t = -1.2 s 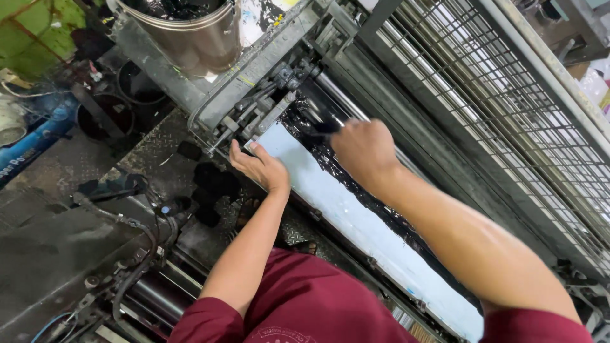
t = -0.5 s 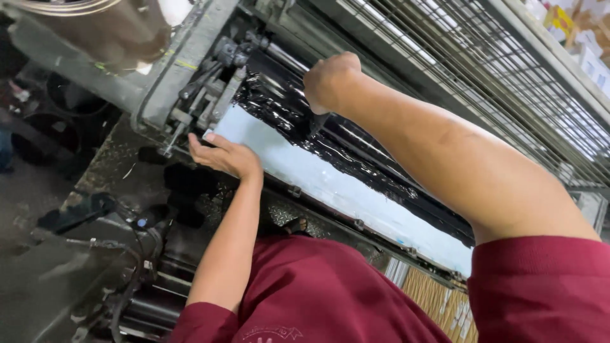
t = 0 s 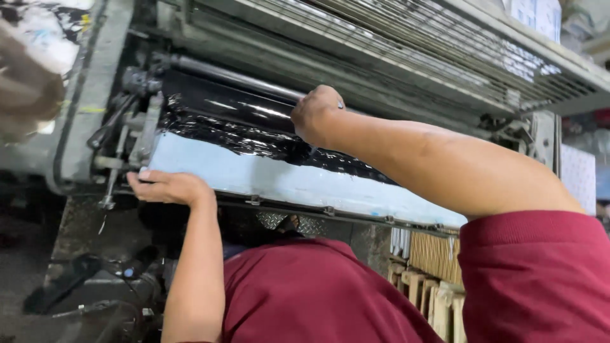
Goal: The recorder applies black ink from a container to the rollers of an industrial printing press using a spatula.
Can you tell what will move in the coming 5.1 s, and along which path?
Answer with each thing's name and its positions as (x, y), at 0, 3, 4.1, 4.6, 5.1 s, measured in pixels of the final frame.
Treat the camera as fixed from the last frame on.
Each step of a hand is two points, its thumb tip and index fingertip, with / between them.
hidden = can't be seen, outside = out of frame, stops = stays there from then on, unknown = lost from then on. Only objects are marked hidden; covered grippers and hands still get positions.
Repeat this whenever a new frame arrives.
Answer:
ink-covered metal spatula: (306, 150) (469, 178) (343, 149) (294, 134) (377, 159)
right hand: (320, 128)/(316, 125) (505, 190)/(495, 179) (373, 153)/(378, 147) (307, 122)/(316, 117) (395, 146)/(400, 146)

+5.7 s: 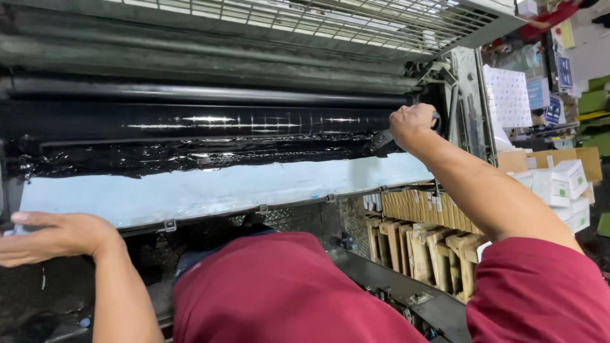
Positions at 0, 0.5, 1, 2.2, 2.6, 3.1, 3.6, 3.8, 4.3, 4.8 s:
ink-covered metal spatula: (383, 139) (414, 136) (362, 135) (354, 94) (359, 93) (167, 87) hidden hidden hidden hidden
left hand: (23, 221)/outside (16, 219)/outside (13, 222)/outside (8, 221)/outside (8, 221)/outside outside (2, 258)/outside outside (128, 314)/(105, 299) (310, 247)/(314, 242)
right hand: (404, 129)/(406, 132) (432, 134)/(438, 134) (387, 123)/(388, 113) (380, 64)/(396, 52) (386, 75)/(404, 72) (238, 133)/(227, 125) unknown

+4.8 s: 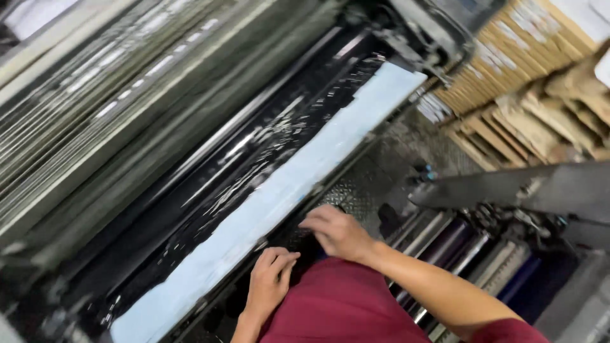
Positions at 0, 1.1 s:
left hand: (293, 263)/(295, 257) (342, 205)/(322, 187)
right hand: (315, 235)/(303, 229) (438, 201)/(438, 194)

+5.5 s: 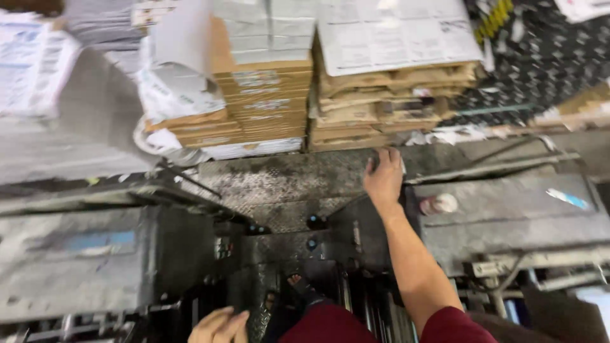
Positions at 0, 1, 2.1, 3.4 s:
left hand: (242, 310)/(242, 314) (314, 197)/(310, 194) (306, 188)/(291, 200) (309, 172)/(300, 175)
right hand: (370, 160)/(376, 147) (374, 174)/(385, 170) (384, 163)/(397, 141) (379, 160)/(393, 141)

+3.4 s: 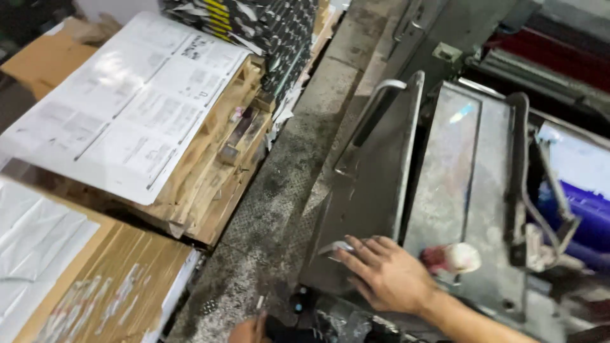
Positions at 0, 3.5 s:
left hand: (266, 309)/(260, 319) outside
right hand: (357, 279)/(342, 245) (154, 342)/outside

